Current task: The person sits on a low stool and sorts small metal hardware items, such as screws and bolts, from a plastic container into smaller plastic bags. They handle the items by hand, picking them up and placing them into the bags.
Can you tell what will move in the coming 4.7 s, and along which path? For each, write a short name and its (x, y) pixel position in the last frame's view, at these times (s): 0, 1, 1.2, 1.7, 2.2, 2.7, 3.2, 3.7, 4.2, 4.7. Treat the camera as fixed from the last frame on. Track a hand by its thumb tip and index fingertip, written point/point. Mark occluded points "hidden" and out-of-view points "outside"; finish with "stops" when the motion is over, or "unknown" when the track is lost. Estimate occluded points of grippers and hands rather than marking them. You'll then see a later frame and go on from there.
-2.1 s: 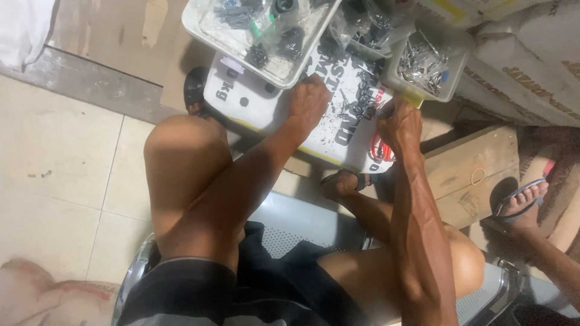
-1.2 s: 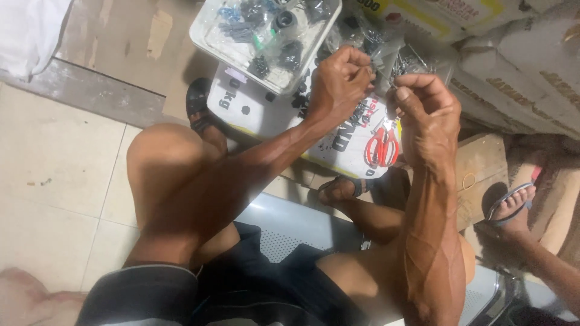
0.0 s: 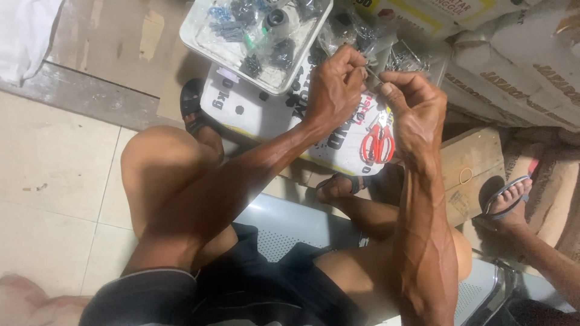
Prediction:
small metal screw: hidden hidden hidden hidden hidden (410, 102) (427, 93) (387, 77) (390, 84) (388, 87)
left hand: (357, 68)/(365, 70) (338, 129)/(341, 126) (336, 144)/(337, 143) (321, 82)/(321, 78) (326, 71)/(324, 78) (345, 74)/(347, 85) (381, 64)/(382, 54) (375, 59)/(376, 51) (381, 63)/(385, 63) (375, 84)/(386, 88)
right hand: (382, 85)/(381, 80) (351, 107)/(352, 107) (352, 114)/(351, 113) (381, 126)/(382, 124) (385, 122)/(379, 118) (413, 104)/(417, 103) (428, 106)/(435, 76) (399, 89)/(395, 72) (396, 91)/(397, 83) (391, 92)/(395, 81)

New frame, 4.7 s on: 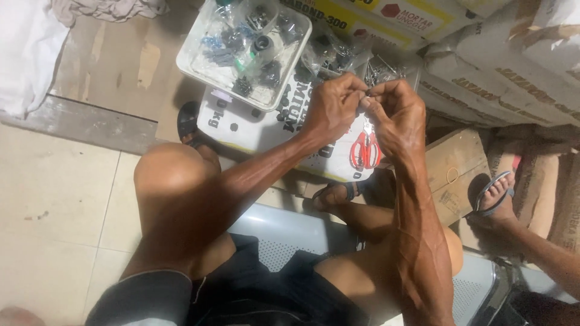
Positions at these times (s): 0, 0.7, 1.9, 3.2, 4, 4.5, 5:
small metal screw: hidden hidden (370, 86) (359, 100) hidden hidden hidden
left hand: (355, 92)/(365, 95) (337, 99)/(343, 106) (352, 83)/(351, 90) (352, 85)/(351, 95) (324, 85)/(333, 75) (343, 73)/(342, 77) (351, 88)/(355, 86)
right hand: (369, 97)/(372, 88) (353, 118)/(354, 103) (381, 85)/(377, 77) (363, 98)/(366, 103) (358, 126)/(359, 127) (330, 111)/(322, 118) (376, 78)/(381, 74)

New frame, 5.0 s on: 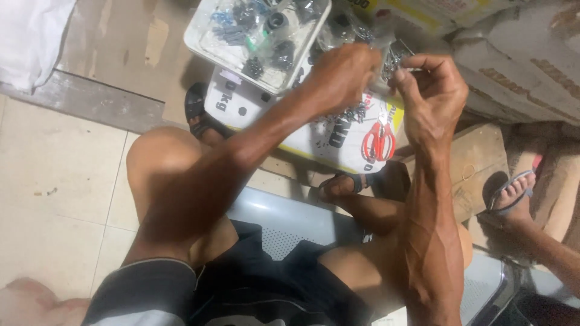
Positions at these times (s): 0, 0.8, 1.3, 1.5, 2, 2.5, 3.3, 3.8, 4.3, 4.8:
small metal screw: (399, 70) (386, 76) hidden hidden hidden hidden hidden hidden hidden hidden
small metal screw: hidden hidden hidden hidden hidden hidden (377, 97) (387, 87) (366, 105) hidden
left hand: (372, 77)/(376, 75) (387, 60)/(376, 60) (351, 102)/(345, 97) (333, 92)/(330, 84) (368, 84)/(369, 75) (368, 94)/(368, 91) (357, 83)/(361, 99) (374, 72)/(379, 60) (347, 80)/(348, 78) (351, 80)/(347, 82)
right hand: (401, 68)/(407, 63) (394, 72)/(389, 71) (357, 115)/(355, 114) (359, 125)/(359, 123) (368, 124)/(366, 120) (353, 130)/(365, 126) (391, 105)/(383, 102) (382, 91)/(382, 86) (364, 109)/(372, 111) (374, 125)/(372, 122)

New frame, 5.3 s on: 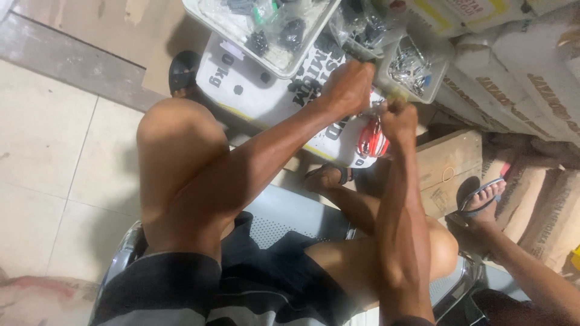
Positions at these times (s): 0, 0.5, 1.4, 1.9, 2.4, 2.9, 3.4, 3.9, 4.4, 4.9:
small metal screw: hidden (426, 108) (390, 90) (399, 75) (391, 95) hidden hidden hidden hidden hidden
small metal screw: hidden hidden hidden hidden hidden hidden hidden (405, 73) (394, 79) (398, 76)
left hand: (364, 84)/(365, 92) (403, 101)/(411, 101) (369, 78)/(389, 72) (394, 59)/(389, 56) (352, 54)/(361, 48) (350, 62)/(362, 64) (369, 71)/(370, 75) (381, 75)/(383, 75) (378, 63)/(377, 86) (387, 62)/(391, 75)
right hand: (384, 106)/(380, 108) (452, 127)/(440, 113) (401, 100)/(398, 94) (397, 76)/(397, 72) (386, 95)/(395, 95) (380, 95)/(373, 105) (385, 104)/(373, 96) (414, 72)/(419, 69) (400, 82)/(404, 79) (396, 73)/(402, 76)

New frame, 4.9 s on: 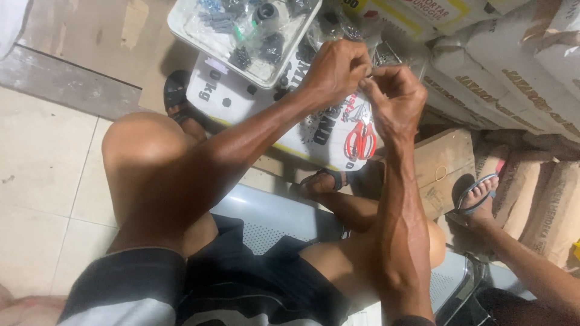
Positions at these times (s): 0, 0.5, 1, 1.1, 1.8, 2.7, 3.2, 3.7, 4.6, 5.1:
small metal screw: (368, 77) (356, 102) hidden hidden hidden hidden hidden hidden hidden hidden
left hand: (358, 65)/(362, 77) (327, 67)/(331, 62) (363, 57)/(356, 67) (357, 61)/(357, 79) (353, 98)/(347, 98) (359, 78)/(355, 75) (316, 80)/(318, 76) (352, 85)/(351, 84) (368, 78)/(362, 90) (351, 72)/(351, 82)
right hand: (365, 74)/(371, 76) (354, 106)/(362, 105) (355, 106)/(358, 111) (349, 100)/(349, 103) (360, 79)/(357, 81) (369, 87)/(372, 83) (357, 107)/(352, 110) (346, 113)/(342, 123) (385, 69)/(385, 64) (368, 75)/(369, 73)

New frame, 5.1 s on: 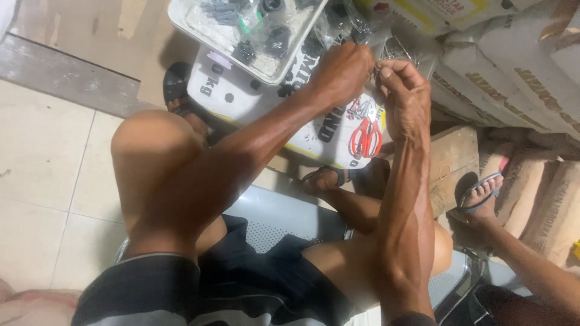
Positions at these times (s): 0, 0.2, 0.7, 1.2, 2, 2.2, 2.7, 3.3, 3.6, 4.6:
small metal screw: (377, 67) (391, 73) (381, 83) hidden hidden hidden hidden hidden hidden hidden
small metal screw: hidden hidden hidden hidden (387, 73) (383, 79) (390, 70) (372, 98) hidden hidden
left hand: (362, 66)/(361, 78) (383, 62)/(380, 44) (336, 53)/(348, 47) (351, 69)/(355, 76) (361, 65)/(367, 80) (359, 70)/(368, 82) (387, 55)/(374, 51) (342, 60)/(346, 58) (340, 61)/(345, 77) (386, 84)/(387, 92)
right hand: (382, 71)/(382, 68) (381, 75)/(392, 68) (381, 91)/(386, 87) (345, 106)/(343, 110) (399, 74)/(403, 71) (391, 82)/(392, 81) (382, 67)/(392, 65) (368, 97)/(372, 97) (370, 111)/(370, 110) (420, 88)/(418, 83)

